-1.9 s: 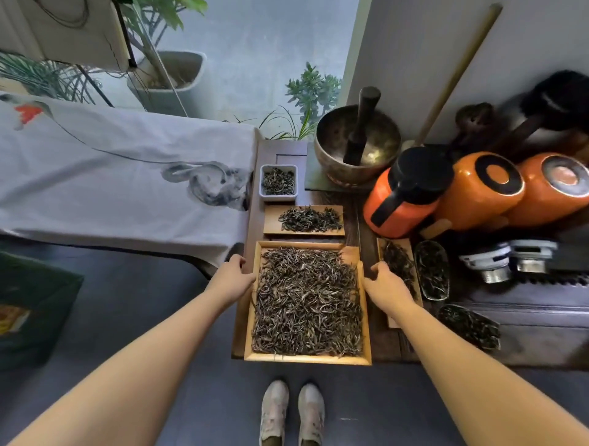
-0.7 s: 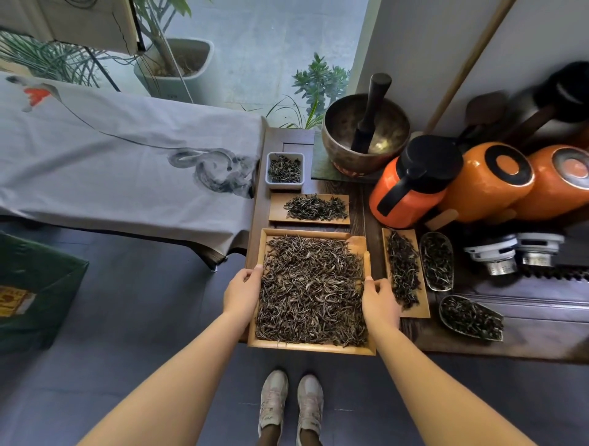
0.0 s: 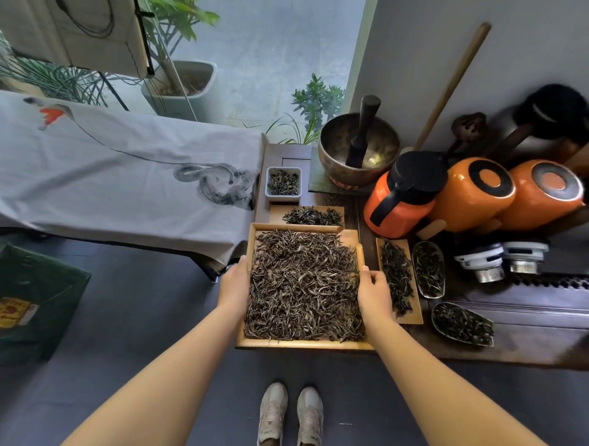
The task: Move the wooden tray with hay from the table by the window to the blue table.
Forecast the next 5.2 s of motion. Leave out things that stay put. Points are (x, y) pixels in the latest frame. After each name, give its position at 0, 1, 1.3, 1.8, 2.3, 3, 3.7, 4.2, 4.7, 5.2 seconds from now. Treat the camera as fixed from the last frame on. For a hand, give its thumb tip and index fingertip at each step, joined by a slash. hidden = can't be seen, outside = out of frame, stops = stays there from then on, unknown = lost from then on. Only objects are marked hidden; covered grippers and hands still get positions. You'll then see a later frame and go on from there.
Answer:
square wooden tray with notched corner: (305, 286) (221, 193) (2, 192) hidden hidden hidden hidden hidden hidden hidden
pile of hay-like dried tea leaves: (304, 287) (219, 194) (1, 195) hidden hidden hidden hidden hidden hidden hidden
left hand: (242, 255)/(254, 266) (92, 166)/(129, 203) outside unknown
right hand: (367, 266)/(360, 273) (302, 132)/(296, 154) (82, 73)/(130, 130) unknown

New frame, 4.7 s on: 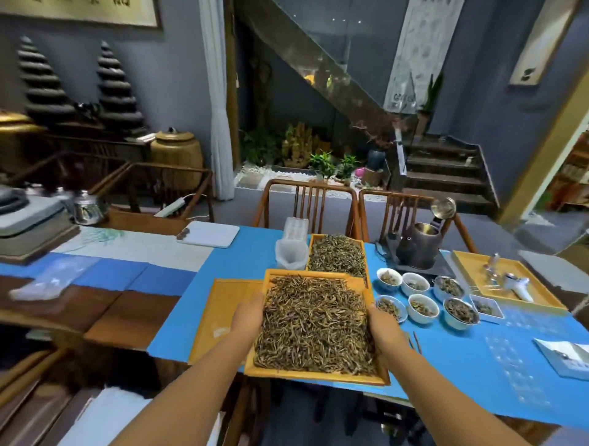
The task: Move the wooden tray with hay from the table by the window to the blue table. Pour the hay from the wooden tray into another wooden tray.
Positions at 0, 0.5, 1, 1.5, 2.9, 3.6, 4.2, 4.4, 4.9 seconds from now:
square wooden tray with notched corner: (317, 326) (251, 302) (218, 327) (212, 336) (210, 338) (210, 336) (212, 339) (211, 339) (207, 343)
pile of hay-like dried tea leaves: (315, 326) (250, 303) (218, 328) (212, 337) (211, 338) (210, 330) (215, 336) (215, 335) (209, 338)
left hand: (261, 293)/(265, 308) (204, 281)/(208, 291) (167, 314)/(182, 323) (162, 326)/(178, 333) (161, 324)/(170, 334) (161, 325)/(176, 331) (163, 326)/(173, 334) (165, 325)/(175, 333) (156, 333)/(169, 341)
right hand: (367, 300)/(358, 319) (288, 276)/(281, 291) (253, 300)/(250, 314) (243, 308)/(246, 312) (235, 303)/(232, 299) (227, 323)/(217, 318) (229, 306)/(228, 301) (228, 301)/(226, 295) (213, 323)/(206, 315)

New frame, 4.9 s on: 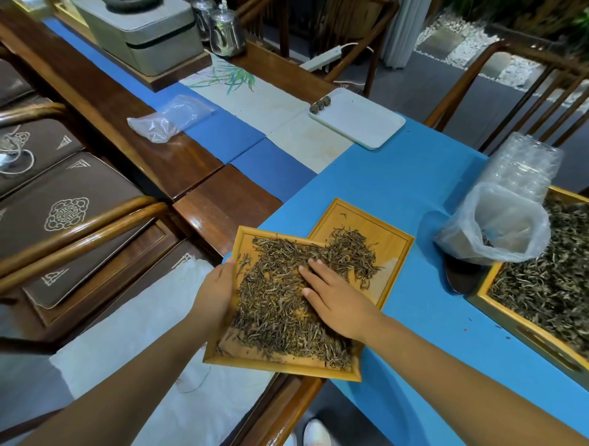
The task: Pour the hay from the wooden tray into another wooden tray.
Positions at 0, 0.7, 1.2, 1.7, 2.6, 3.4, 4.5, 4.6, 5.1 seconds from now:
square wooden tray with notched corner: (287, 302) (290, 308) (283, 310) (279, 311) (276, 317) (275, 327) (274, 323) (276, 324) (267, 330)
pile of hay-like dried tea leaves: (291, 302) (294, 312) (292, 313) (294, 314) (292, 319) (303, 321) (314, 315) (316, 313) (320, 311)
left hand: (226, 257)/(243, 271) (233, 259)/(246, 271) (225, 261)/(242, 276) (221, 263)/(239, 277) (220, 267)/(238, 283) (224, 270)/(241, 287) (224, 268)/(241, 281) (226, 268)/(243, 281) (220, 270)/(237, 292)
right hand: (303, 287)/(299, 262) (282, 273)/(277, 249) (305, 286)/(301, 263) (323, 288)/(322, 262) (318, 367)/(305, 330) (329, 321)/(331, 290) (315, 333)/(310, 300) (301, 336)/(294, 302) (308, 333)/(301, 302)

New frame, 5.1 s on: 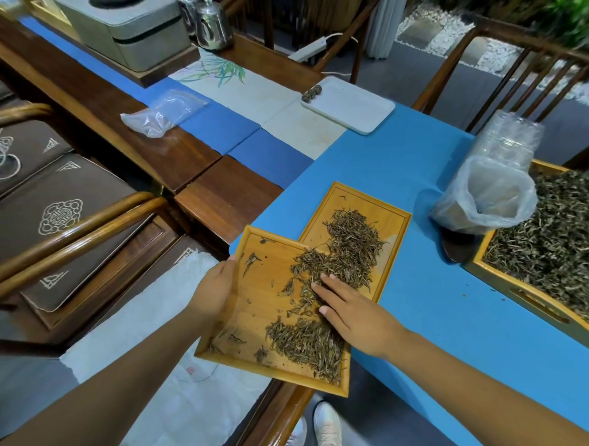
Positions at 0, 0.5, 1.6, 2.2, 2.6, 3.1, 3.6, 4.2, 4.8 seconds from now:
square wooden tray with notched corner: (280, 307) (271, 312) (273, 303) (280, 303) (281, 304) (278, 304) (275, 309) (268, 305) (268, 301)
pile of hay-like dried tea leaves: (329, 285) (324, 286) (335, 275) (343, 262) (347, 253) (348, 255) (351, 247) (354, 242) (362, 232)
left hand: (231, 253)/(248, 274) (221, 256)/(239, 272) (225, 249)/(245, 266) (232, 248)/(248, 264) (234, 247)/(250, 264) (230, 249)/(248, 268) (230, 248)/(247, 265) (222, 249)/(239, 269) (224, 248)/(240, 265)
right hand: (320, 305)/(311, 279) (329, 283)/(327, 258) (303, 366)/(283, 329) (317, 340)/(303, 305) (328, 296)/(323, 268) (315, 338)/(301, 306) (323, 297)/(319, 268) (328, 286)/(323, 260) (329, 286)/(329, 259)

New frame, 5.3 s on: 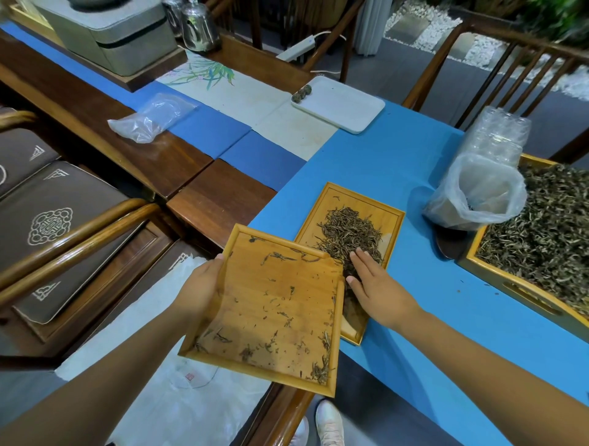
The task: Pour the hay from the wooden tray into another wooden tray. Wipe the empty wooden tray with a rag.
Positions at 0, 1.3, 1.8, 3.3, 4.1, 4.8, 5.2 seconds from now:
square wooden tray with notched corner: (270, 306) (329, 298) (414, 310) (405, 304) (315, 291) (294, 283) (281, 283)
grey rag: hidden outside outside (539, 314) (288, 230) (310, 241) (348, 238)
left hand: (222, 253)/(239, 268) (275, 245)/(291, 262) (370, 239)/(381, 248) (356, 234)/(377, 255) (268, 251)/(278, 258) (240, 240)/(254, 253) (229, 243)/(241, 257)
right hand: (347, 275)/(352, 249) (419, 292)/(420, 268) (532, 346)/(535, 323) (533, 317)/(528, 279) (304, 225)/(275, 216) (326, 235)/(296, 229) (372, 237)/(337, 225)

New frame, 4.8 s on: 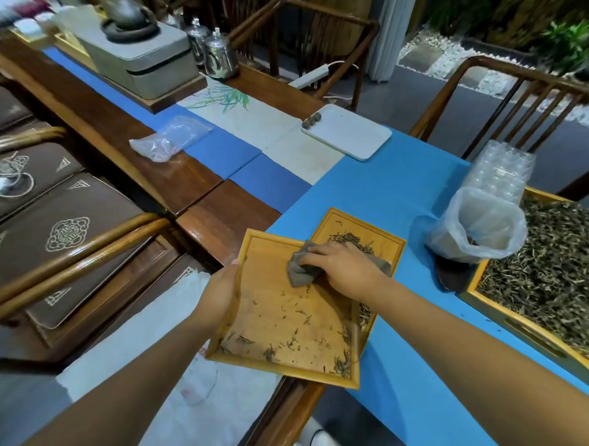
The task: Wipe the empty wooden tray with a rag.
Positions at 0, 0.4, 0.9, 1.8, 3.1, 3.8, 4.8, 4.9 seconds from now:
square wooden tray with notched corner: (290, 307) (278, 306) (286, 304) (292, 293) (298, 280) (283, 284) (278, 286) (275, 286)
grey rag: (308, 266) (346, 265) (272, 250) (250, 306) (282, 327) (297, 283) (317, 287) (333, 289)
left hand: (241, 261)/(253, 276) (230, 263)/(240, 278) (239, 265)/(248, 273) (238, 256)/(256, 264) (244, 250)/(254, 258) (228, 256)/(239, 268) (221, 256)/(231, 267) (221, 254)/(230, 261)
right hand: (325, 261)/(296, 253) (370, 265)/(337, 251) (289, 250)/(267, 232) (261, 305)/(235, 297) (293, 320)/(266, 326) (317, 284)/(289, 270) (332, 279)/(305, 282) (346, 282)/(318, 287)

